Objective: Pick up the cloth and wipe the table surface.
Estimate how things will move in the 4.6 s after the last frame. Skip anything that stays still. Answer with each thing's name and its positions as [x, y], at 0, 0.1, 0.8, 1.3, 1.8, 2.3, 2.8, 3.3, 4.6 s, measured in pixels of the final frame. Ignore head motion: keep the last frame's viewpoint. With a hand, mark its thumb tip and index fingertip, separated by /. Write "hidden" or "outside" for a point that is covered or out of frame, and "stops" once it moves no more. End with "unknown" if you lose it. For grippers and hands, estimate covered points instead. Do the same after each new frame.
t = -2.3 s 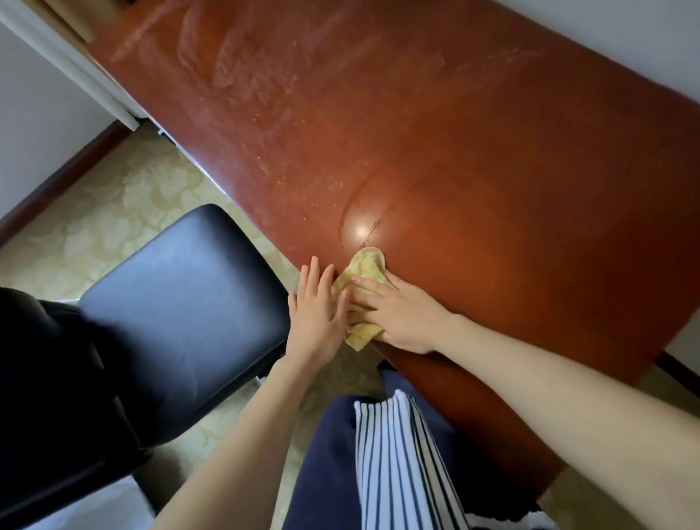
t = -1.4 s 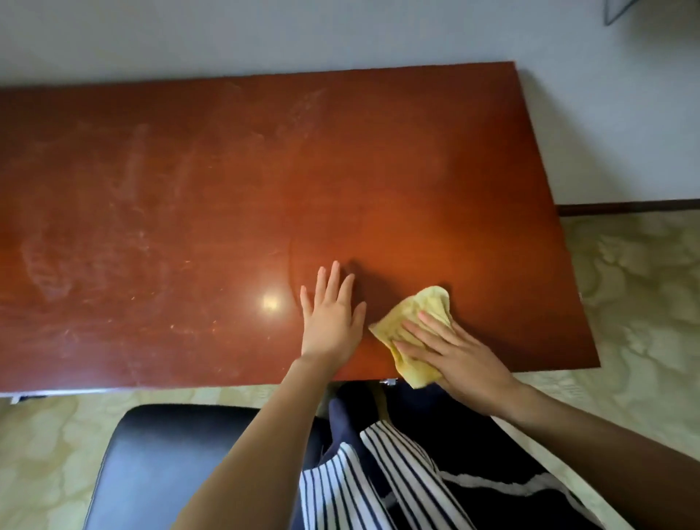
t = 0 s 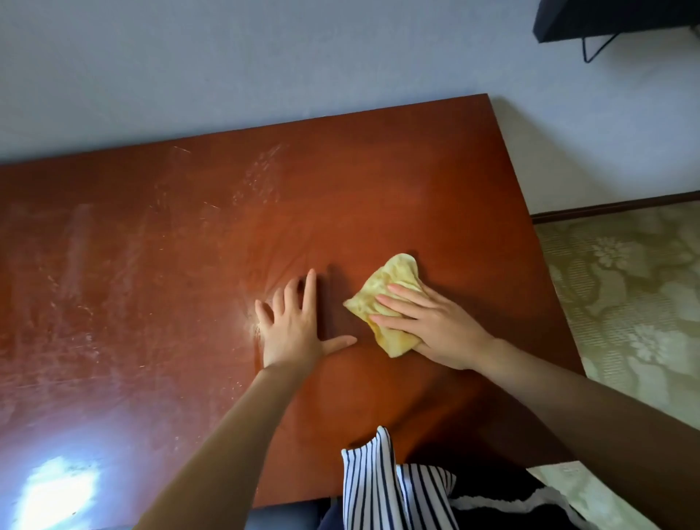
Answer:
yellow cloth: [389, 302] [405, 301] [417, 155] [348, 204] [479, 197] [469, 118] [324, 119] [247, 161] [254, 398]
left hand: [356, 336]/[308, 269] [349, 325]/[304, 257] [355, 274]/[301, 212] [356, 275]/[304, 208] [358, 274]/[303, 207] [358, 274]/[303, 206] [357, 276]/[302, 205] [354, 274]/[301, 209] [244, 497]/[165, 499]
right hand: [402, 335]/[375, 313] [423, 333]/[392, 308] [395, 176]/[392, 153] [345, 239]/[331, 213] [471, 231]/[464, 199] [434, 134]/[443, 113] [301, 144]/[297, 120] [248, 192]/[228, 177] [263, 434]/[226, 411]

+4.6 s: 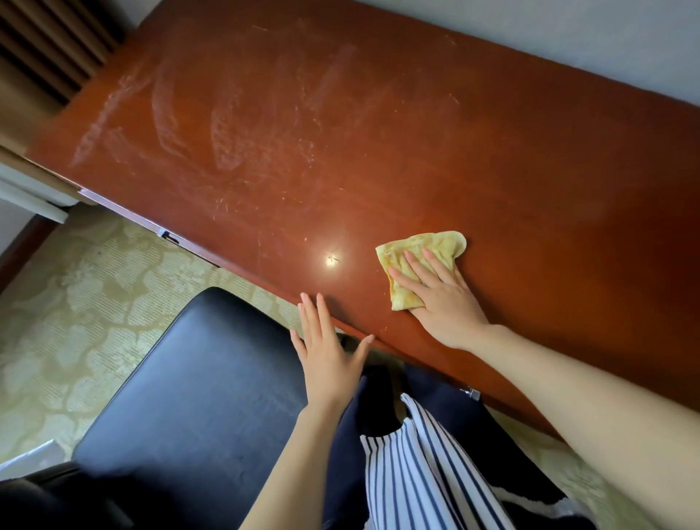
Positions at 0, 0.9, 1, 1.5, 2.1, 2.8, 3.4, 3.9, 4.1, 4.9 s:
yellow cloth: [418, 264] [457, 211] [442, 199] [388, 313] [472, 271] [373, 258] [446, 311] [507, 231] [506, 173] [420, 179]
left hand: [372, 329]/[317, 290] [331, 340]/[310, 295] [321, 353]/[310, 294] [329, 353]/[312, 296] [373, 320]/[321, 289] [369, 336]/[321, 287] [366, 297]/[336, 267] [417, 252]/[378, 211] [417, 229]/[377, 185] [426, 230]/[377, 181]
right hand: [404, 297]/[392, 260] [441, 238]/[430, 210] [416, 226]/[412, 198] [417, 350]/[370, 333] [505, 290]/[455, 272] [372, 296]/[340, 273] [457, 350]/[427, 326] [510, 265]/[489, 228] [494, 203]/[482, 169] [419, 221]/[397, 191]

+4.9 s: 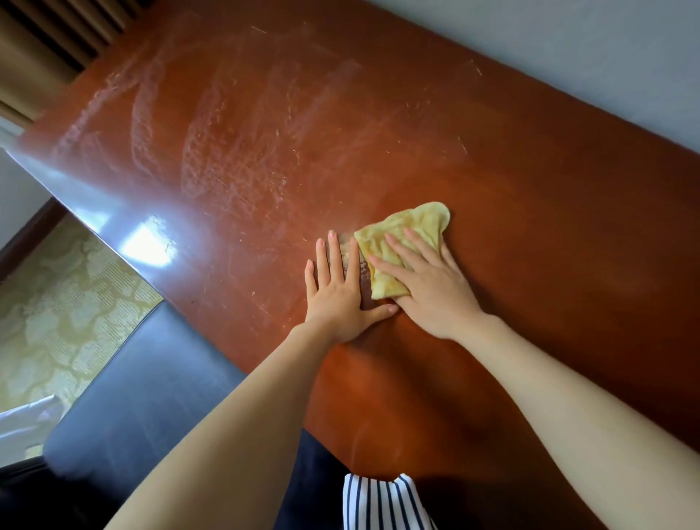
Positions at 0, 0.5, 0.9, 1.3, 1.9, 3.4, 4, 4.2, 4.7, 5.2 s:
yellow cloth: [400, 244] [472, 302] [536, 221] [505, 130] [469, 198] [429, 98] [539, 158] [550, 121] [486, 75] [413, 155]
left hand: [397, 304]/[350, 237] [411, 297]/[379, 227] [430, 240]/[422, 196] [425, 237]/[425, 200] [418, 234]/[421, 200] [414, 234]/[422, 200] [415, 232]/[423, 201] [414, 233]/[422, 202] [414, 234]/[422, 202] [419, 245]/[422, 223]
right hand: [390, 292]/[371, 253] [466, 347]/[446, 303] [511, 253]/[509, 211] [466, 156]/[470, 125] [453, 237]/[445, 201] [412, 134]/[402, 110] [526, 188]/[517, 161] [524, 144]/[523, 114] [442, 101]/[444, 73] [398, 188]/[385, 168]

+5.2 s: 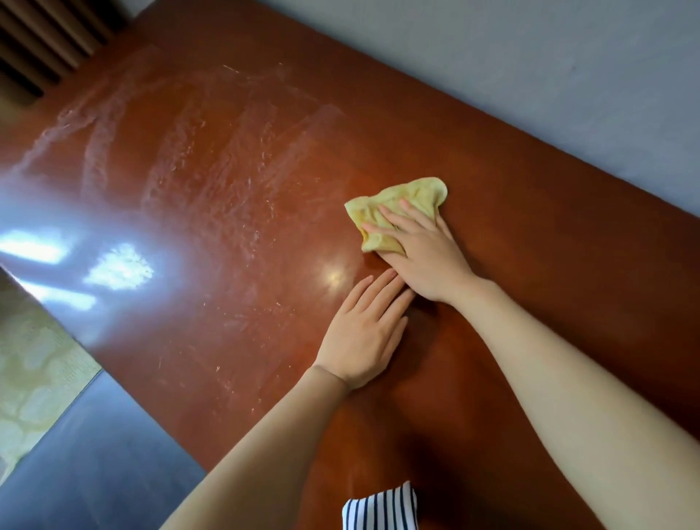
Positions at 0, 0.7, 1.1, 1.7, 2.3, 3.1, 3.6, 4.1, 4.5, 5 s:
yellow cloth: [395, 210] [475, 230] [383, 220] [332, 374] [362, 291] [237, 434] [326, 374] [231, 282] [188, 377] [336, 436]
left hand: [404, 314]/[406, 285] [275, 397]/[275, 360] [237, 414]/[230, 374] [245, 421]/[157, 418] [266, 452]/[148, 417] [239, 514]/[154, 411] [233, 512]/[155, 411] [216, 496]/[161, 405] [174, 490]/[152, 409] [208, 437]/[156, 412]
right hand: [379, 246]/[365, 222] [435, 246]/[443, 216] [343, 247]/[346, 210] [331, 419]/[302, 380] [352, 319]/[338, 285] [258, 483]/[210, 462] [346, 410]/[306, 383] [213, 320]/[196, 291] [198, 422]/[157, 401] [353, 486]/[318, 447]

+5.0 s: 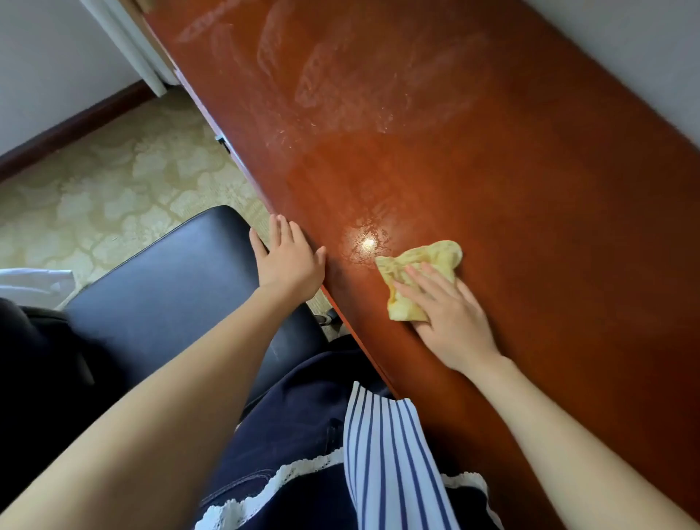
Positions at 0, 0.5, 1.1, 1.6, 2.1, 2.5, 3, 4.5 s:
yellow cloth: [418, 276] [491, 200] [379, 245] [467, 346] [548, 236] [444, 241] [473, 325] [348, 240]
left hand: [325, 244]/[288, 218] [353, 285]/[295, 220] [341, 276]/[297, 219] [402, 321]/[370, 252] [397, 329]/[378, 244] [384, 325]/[377, 241] [386, 290]/[380, 237] [312, 220]/[284, 164]
right hand: [418, 316]/[402, 280] [456, 215]/[462, 189] [364, 278]/[347, 238] [469, 391]/[454, 355] [513, 248]/[517, 223] [409, 268]/[407, 231] [483, 365]/[457, 321] [352, 278]/[326, 257]

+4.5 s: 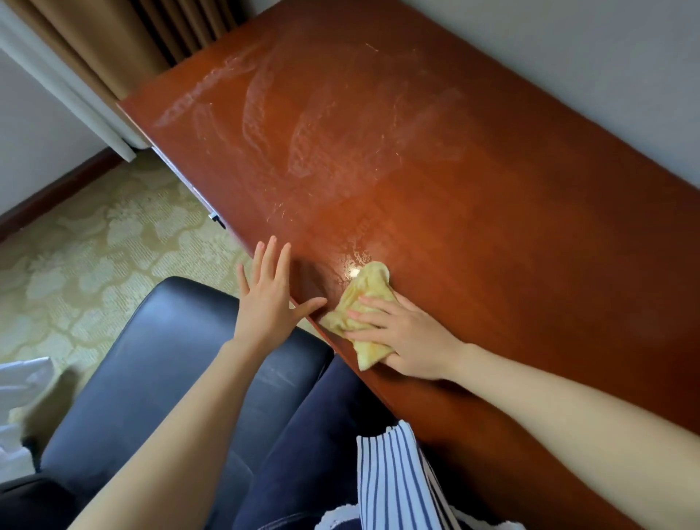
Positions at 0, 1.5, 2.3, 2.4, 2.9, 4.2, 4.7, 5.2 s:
yellow cloth: [363, 310] [310, 294] [339, 148] [335, 118] [297, 153] [434, 116] [362, 192] [433, 152]
left hand: [323, 297]/[285, 243] [238, 231]/[223, 209] [259, 144]/[254, 131] [259, 128]/[256, 114] [271, 135]/[268, 120] [339, 154]/[348, 133] [329, 152]/[347, 134] [331, 152]/[348, 135]
right hand: [375, 350]/[344, 332] [324, 327]/[286, 299] [336, 172]/[320, 140] [327, 141]/[317, 114] [287, 186]/[274, 164] [406, 130]/[408, 114] [351, 226]/[349, 210] [421, 177]/[414, 150]

